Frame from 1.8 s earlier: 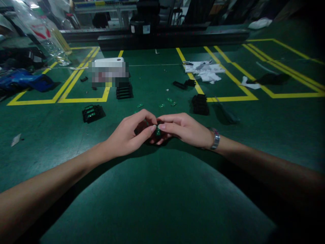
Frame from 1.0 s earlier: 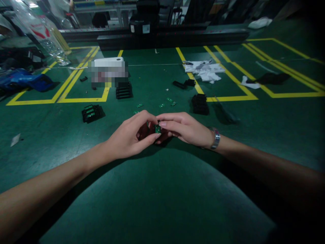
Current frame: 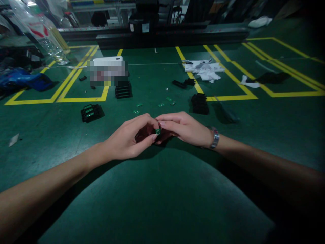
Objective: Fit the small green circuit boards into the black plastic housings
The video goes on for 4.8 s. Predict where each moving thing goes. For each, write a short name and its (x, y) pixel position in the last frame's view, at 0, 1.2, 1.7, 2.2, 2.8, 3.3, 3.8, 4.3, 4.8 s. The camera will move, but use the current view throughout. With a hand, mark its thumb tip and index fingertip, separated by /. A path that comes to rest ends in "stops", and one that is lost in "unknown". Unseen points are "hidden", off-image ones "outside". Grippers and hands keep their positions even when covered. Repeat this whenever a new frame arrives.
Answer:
left hand: (156, 140)/(158, 131) (157, 138)/(159, 130) (156, 137)/(158, 131) (157, 136)/(159, 132) (156, 137)/(157, 137) (155, 140)/(158, 138) (156, 138)/(157, 136) stops

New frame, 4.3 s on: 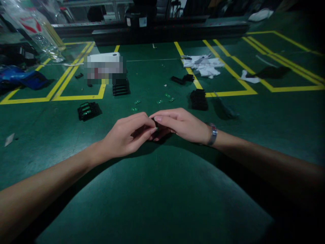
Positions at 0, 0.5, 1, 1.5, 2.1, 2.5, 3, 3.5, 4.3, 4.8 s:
left hand: (154, 133)/(156, 131) (153, 133)/(154, 133) (153, 133)/(152, 134) (153, 134)/(154, 135) (154, 132)/(154, 131) (154, 130)/(155, 126) stops

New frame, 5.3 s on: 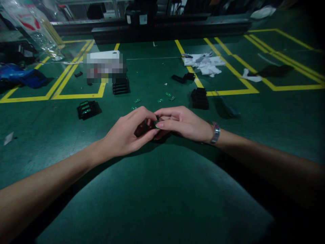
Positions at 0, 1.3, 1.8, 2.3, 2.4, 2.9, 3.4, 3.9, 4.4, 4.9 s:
small green circuit board: (156, 125) hidden hidden hidden hidden hidden hidden hidden (157, 122) (151, 120)
black plastic housing: (157, 122) (157, 121) (158, 121) (159, 120) (159, 120) (159, 121) (159, 121) (158, 121) (156, 120) (149, 117)
left hand: (156, 132)/(157, 123) (156, 133)/(157, 124) (157, 132)/(157, 123) (156, 132)/(157, 124) (156, 132)/(157, 124) (156, 133)/(157, 124) (156, 133)/(157, 124) (157, 132)/(157, 124) (162, 137)/(160, 108) (162, 132)/(159, 122)
right hand: (155, 127)/(150, 123) (153, 129)/(149, 124) (152, 130)/(151, 125) (152, 131)/(150, 125) (153, 130)/(150, 124) (153, 131)/(149, 124) (153, 131)/(149, 125) (154, 130)/(148, 124) (153, 129)/(147, 122) (148, 125)/(139, 120)

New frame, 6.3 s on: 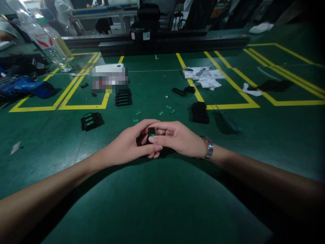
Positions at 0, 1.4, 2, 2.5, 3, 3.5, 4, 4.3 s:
left hand: (159, 150)/(163, 127) (154, 143)/(160, 117) (155, 142)/(160, 117) (157, 144)/(161, 119) (157, 142)/(161, 120) (157, 143)/(162, 124) (156, 144)/(162, 120) (156, 144)/(161, 119)
right hand: (148, 141)/(145, 139) (152, 132)/(149, 136) (154, 131)/(148, 133) (154, 127)/(152, 138) (154, 126)/(152, 127) (155, 123)/(155, 131) (154, 127)/(152, 130) (153, 129)/(150, 134)

